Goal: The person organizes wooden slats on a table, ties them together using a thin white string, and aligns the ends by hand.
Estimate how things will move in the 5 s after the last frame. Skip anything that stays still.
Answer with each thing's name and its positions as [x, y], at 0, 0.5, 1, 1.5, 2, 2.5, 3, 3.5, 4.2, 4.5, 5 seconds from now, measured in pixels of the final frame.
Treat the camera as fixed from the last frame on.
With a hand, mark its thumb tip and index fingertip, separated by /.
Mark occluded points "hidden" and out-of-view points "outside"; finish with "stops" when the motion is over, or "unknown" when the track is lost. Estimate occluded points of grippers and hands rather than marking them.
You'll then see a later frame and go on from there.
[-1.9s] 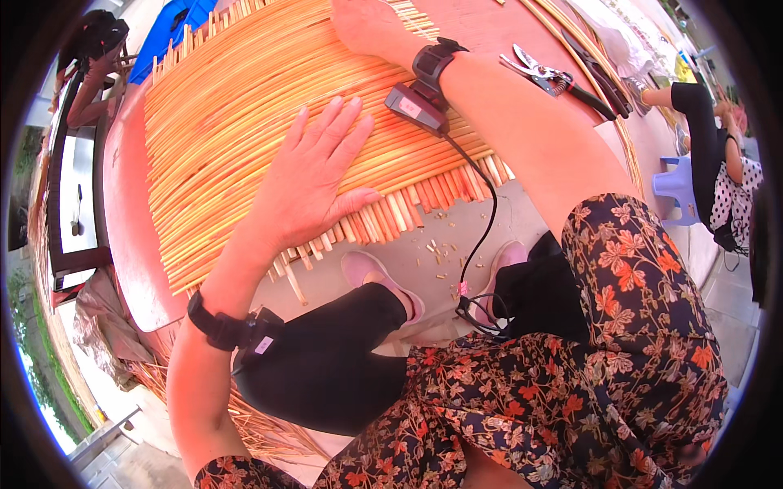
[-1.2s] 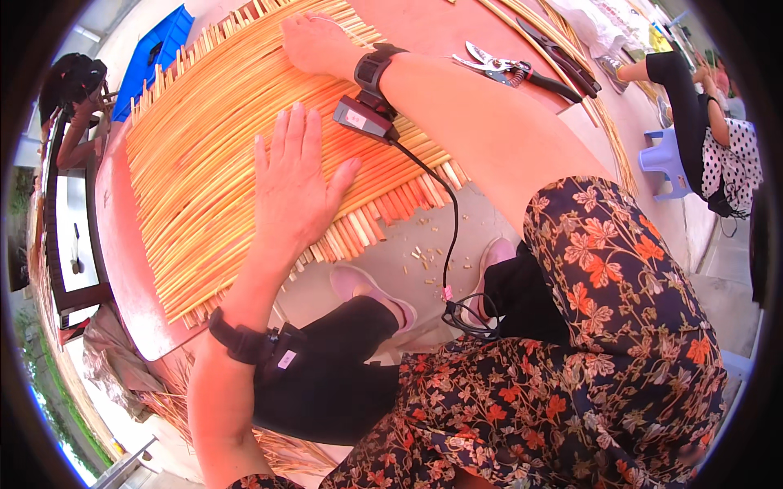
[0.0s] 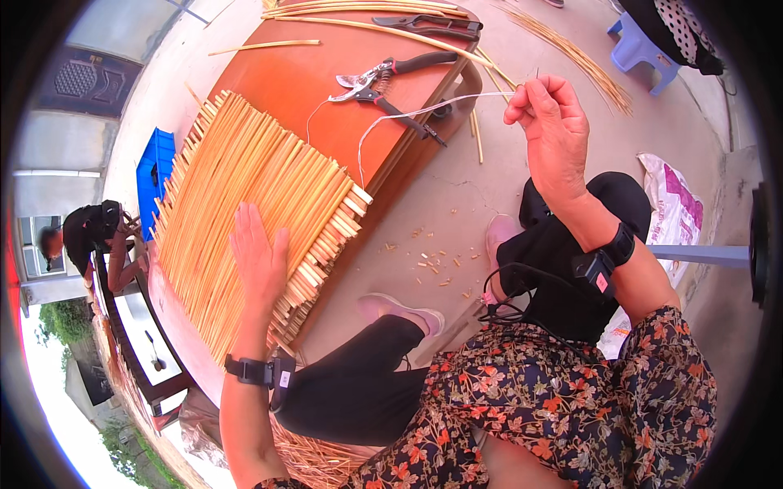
thin white string: [422, 110] [461, 146] [369, 144] [277, 134] [275, 108] [251, 110] [253, 110] [225, 128] hidden hidden hidden
left hand: [281, 231]/[250, 203] [284, 219]/[253, 190] [304, 185]/[275, 161] [302, 205]/[276, 185] [295, 186]/[262, 163] [286, 191]/[255, 168] [276, 210]/[243, 179] [256, 251]/[216, 226] [170, 299]/[155, 292] [166, 295]/[158, 297] [173, 296]/[165, 297]
right hand: [535, 86]/[527, 86] [472, 230]/[483, 223] [411, 175]/[409, 169] [245, 149]/[242, 140] [257, 131]/[254, 118] [243, 137]/[241, 127] [235, 139]/[233, 131] [217, 158]/[212, 151] [203, 203]/[203, 198] [204, 212]/[201, 205] [210, 207]/[210, 202]

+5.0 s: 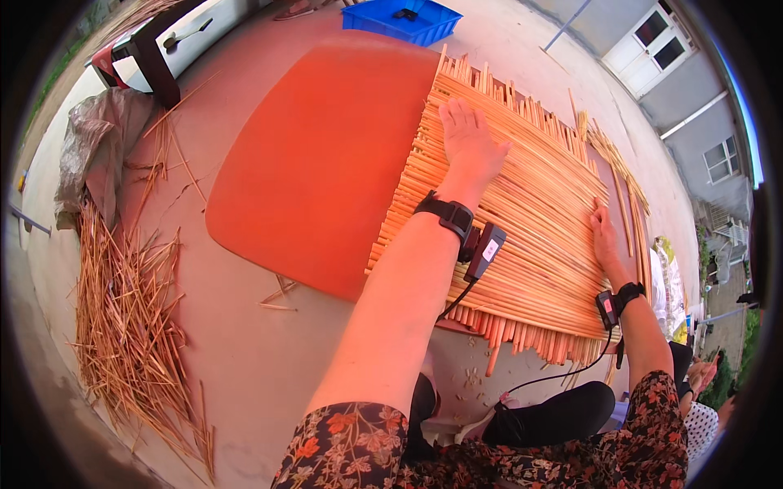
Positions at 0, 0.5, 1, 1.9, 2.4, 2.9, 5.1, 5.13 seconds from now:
thin white string: hidden hidden hidden hidden hidden [635, 242] [601, 373] [593, 377]
right hand: [594, 217]/[595, 216] [589, 217]/[591, 219] [588, 218]/[590, 219] [607, 214]/[609, 215] [616, 216]/[618, 215] [619, 217]/[620, 215] [595, 403]/[591, 404] [589, 405]/[585, 406]

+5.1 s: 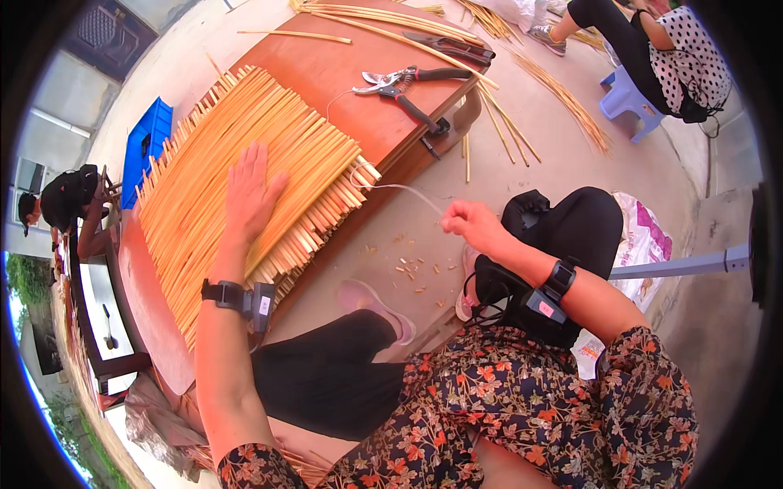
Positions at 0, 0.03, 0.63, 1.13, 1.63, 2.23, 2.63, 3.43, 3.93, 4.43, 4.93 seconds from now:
thin white string: [407, 189] [402, 207] [365, 205] hidden hidden hidden hidden [404, 155] [410, 119] hidden hidden
left hand: [285, 176]/[261, 144] [285, 176]/[261, 144] [287, 170]/[264, 139] [293, 162]/[276, 131] [300, 156]/[281, 123] unknown
right hand: [455, 216]/[456, 220] [449, 228]/[450, 231] [393, 219]/[397, 211] [303, 152]/[301, 138] [313, 149]/[313, 139] [312, 153]/[312, 142] [308, 155]/[308, 141] [416, 149]/[415, 152] [338, 109]/[335, 99] [278, 97]/[279, 88] [270, 108]/[269, 97]

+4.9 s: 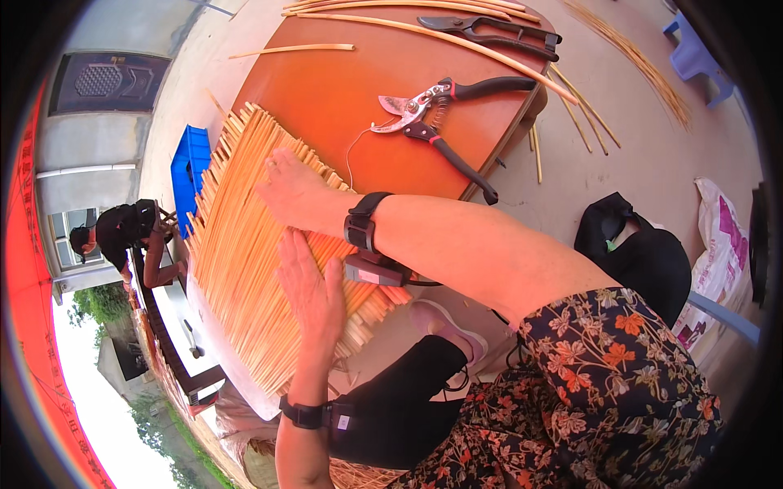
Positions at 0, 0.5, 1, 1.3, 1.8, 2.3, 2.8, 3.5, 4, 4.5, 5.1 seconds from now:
left hand: [331, 261]/[294, 233] [229, 261]/[211, 250] [241, 271]/[221, 261] [239, 284]/[219, 274] [221, 302]/[208, 292] [207, 307]/[199, 305] [210, 307]/[201, 306] [207, 317]/[200, 316] [248, 377]/[231, 370] unknown
right hand: [280, 204]/[275, 186] [271, 203]/[262, 189] [268, 216]/[257, 199] [220, 216]/[222, 208] [232, 227]/[232, 220] [233, 231]/[231, 222] [235, 233]/[231, 223] [233, 244]/[228, 233] [235, 237]/[231, 227] [240, 226]/[236, 217] [236, 240]/[236, 234]

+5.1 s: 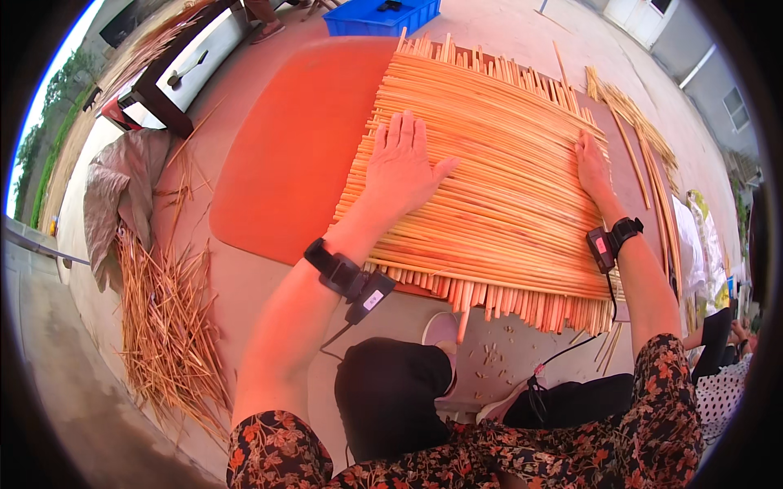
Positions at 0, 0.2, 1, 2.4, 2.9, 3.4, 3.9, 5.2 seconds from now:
right hand: [577, 145]/[582, 145] [579, 143]/[584, 144] [589, 144]/[590, 143] [575, 147]/[578, 137] [585, 143]/[588, 145] [585, 147]/[588, 148] [583, 143]/[586, 143] [595, 139]/[596, 133]

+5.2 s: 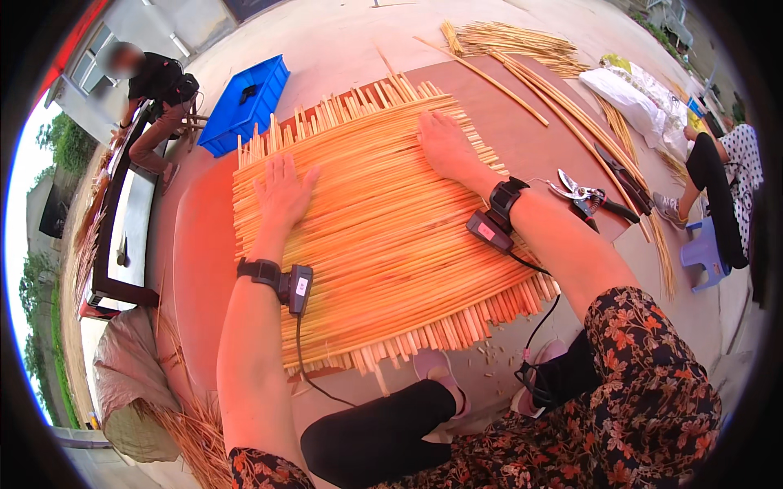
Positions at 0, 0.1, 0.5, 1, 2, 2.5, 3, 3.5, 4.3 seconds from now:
left hand: [317, 170]/[287, 153] [325, 165]/[295, 145] [399, 137]/[376, 116] [382, 143]/[355, 121] [384, 232]/[344, 190] [399, 256]/[361, 210] [405, 250]/[372, 204] [401, 262]/[362, 214] [403, 265]/[369, 219]
right hand: [423, 136]/[422, 126] [422, 139]/[418, 126] [429, 134]/[426, 120] [426, 135]/[427, 123] [429, 140]/[432, 125] [431, 138]/[432, 122] [435, 134]/[443, 132] [658, 107]/[652, 106] [657, 148]/[651, 147]

